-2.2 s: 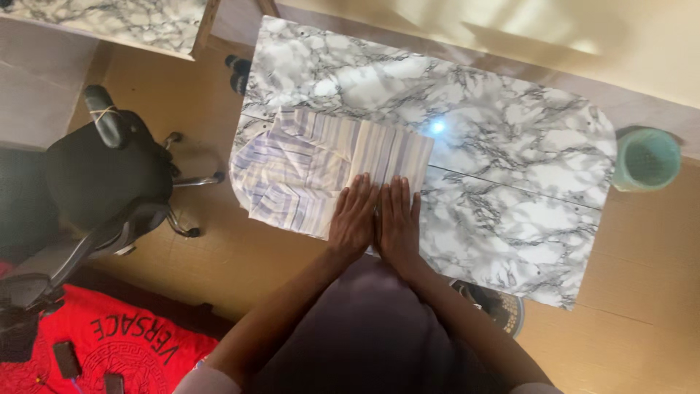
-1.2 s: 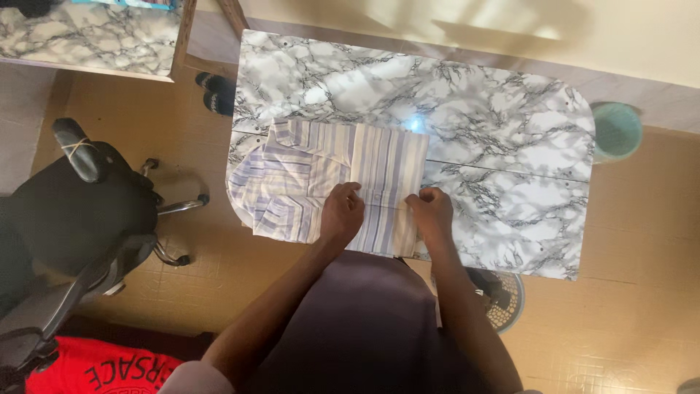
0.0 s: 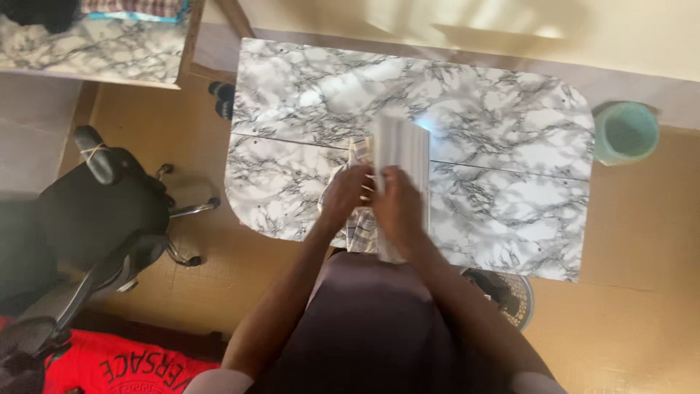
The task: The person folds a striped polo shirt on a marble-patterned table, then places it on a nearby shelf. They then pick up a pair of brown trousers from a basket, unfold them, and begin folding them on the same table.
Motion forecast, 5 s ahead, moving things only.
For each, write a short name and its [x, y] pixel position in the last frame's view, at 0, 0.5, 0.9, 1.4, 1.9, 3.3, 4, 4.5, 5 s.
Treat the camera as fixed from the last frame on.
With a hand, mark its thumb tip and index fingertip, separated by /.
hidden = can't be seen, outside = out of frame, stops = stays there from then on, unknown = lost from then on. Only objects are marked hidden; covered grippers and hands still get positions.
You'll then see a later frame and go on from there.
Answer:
white and lavender striped shirt: [385, 188] [377, 190] [377, 185] [377, 185] [377, 185] [375, 187] [380, 192] [393, 185] [402, 169]
left hand: [361, 168]/[371, 179] [353, 173]/[343, 182] [366, 152]/[367, 132] [375, 149]/[367, 124] [369, 149]/[365, 122] [306, 199]/[296, 182] [361, 202]/[361, 192] [368, 180]/[380, 189] [370, 163]/[401, 167]
right hand: [372, 191]/[380, 176] [392, 201]/[389, 196] [389, 155]/[397, 128] [377, 152]/[387, 123] [401, 153]/[417, 128] [414, 190]/[422, 178] [403, 195]/[414, 197] [402, 183]/[409, 167] [419, 202]/[423, 182]

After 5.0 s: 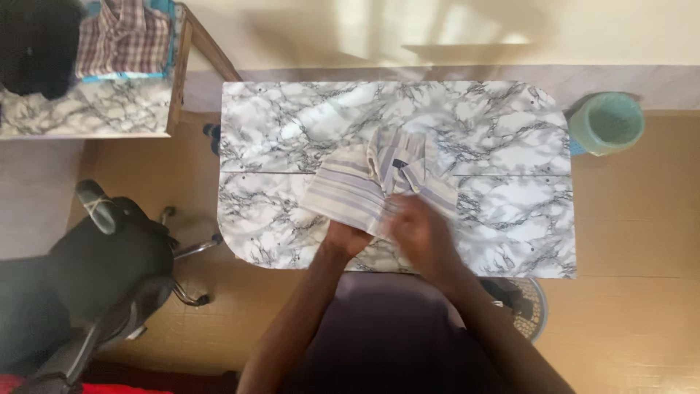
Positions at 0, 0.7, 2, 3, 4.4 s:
white and lavender striped shirt: [378, 188] [378, 203] [380, 212] stops
left hand: [345, 186]/[376, 187] [316, 206]/[344, 197] [371, 162]/[372, 153] [388, 166]/[397, 158] [372, 205]/[372, 203]
right hand: [395, 222]/[397, 202] [435, 202]/[436, 182] [398, 174]/[413, 162] [427, 179]/[420, 171] [389, 212]/[394, 205]

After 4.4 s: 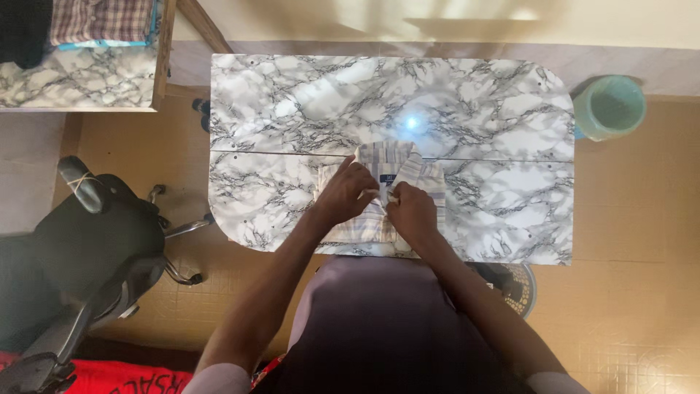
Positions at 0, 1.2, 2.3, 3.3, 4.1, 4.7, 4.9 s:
white and lavender striped shirt: [383, 201] [379, 213] [380, 211] [371, 213] [377, 209] stops
left hand: [374, 194]/[374, 192] [379, 195]/[381, 193] [383, 190]/[371, 196] [372, 197]/[365, 199] [377, 192]/[371, 195] [377, 201]/[379, 196] [378, 209]/[376, 195]
right hand: [391, 201]/[397, 194] [391, 206]/[396, 207] [391, 206]/[388, 207] [380, 204]/[378, 210] [386, 204]/[382, 207] stops

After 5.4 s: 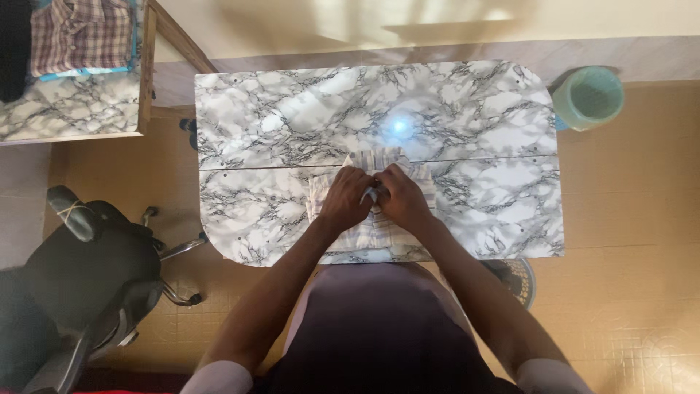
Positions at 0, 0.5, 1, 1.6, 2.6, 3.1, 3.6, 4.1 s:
right hand: [376, 193]/[376, 178] [385, 202]/[381, 195] [382, 200]/[380, 189] [382, 195]/[382, 189] [377, 193]/[380, 186] [376, 196]/[376, 187] [377, 199]/[379, 192] [385, 190]/[383, 182]

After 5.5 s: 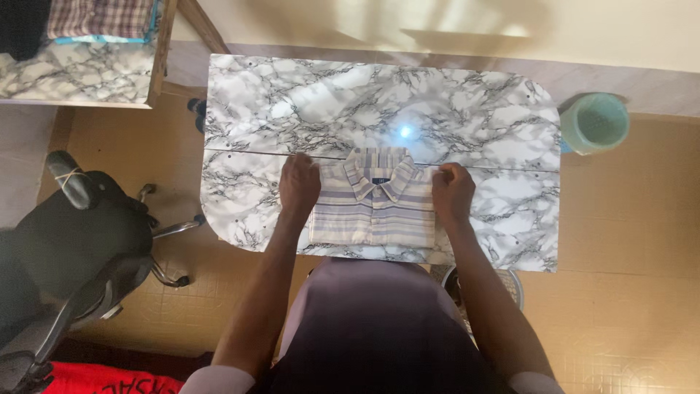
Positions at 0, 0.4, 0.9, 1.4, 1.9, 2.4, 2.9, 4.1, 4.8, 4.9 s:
white and lavender striped shirt: [374, 204] [375, 205] [368, 199] [346, 198] [274, 215] [168, 217] [90, 176] [134, 22] [214, 19] [216, 24]
left hand: [314, 163]/[311, 164] [330, 187]/[314, 198] [318, 182]/[313, 197] [296, 190]/[288, 204] [197, 233]/[204, 232] [74, 253]/[80, 249] outside outside/[24, 0] outside [137, 4]/[134, 0]
right hand: [437, 173]/[441, 168] [430, 187]/[438, 200] [424, 184]/[424, 186] [391, 186]/[388, 178] [310, 195]/[308, 180] [185, 189]/[188, 173] [97, 140]/[100, 123] [174, 16]/outside [235, 2]/outside [241, 10]/outside

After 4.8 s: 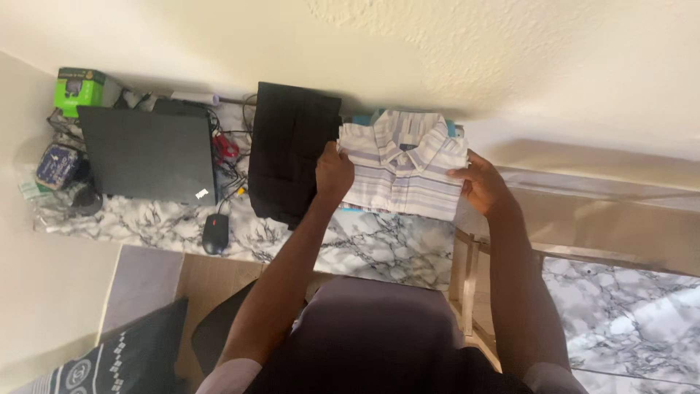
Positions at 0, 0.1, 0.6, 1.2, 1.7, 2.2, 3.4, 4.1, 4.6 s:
left hand: [344, 152]/[337, 147] [341, 158]/[335, 152] [344, 170]/[338, 144] [396, 183]/[380, 155] [377, 200]/[356, 173] [428, 308]/[420, 278] outside outside outside
right hand: [450, 171]/[446, 154] [447, 173]/[442, 159] [443, 177]/[457, 163] [403, 180]/[417, 156] [407, 191]/[425, 166] [489, 323]/[504, 311] outside outside outside

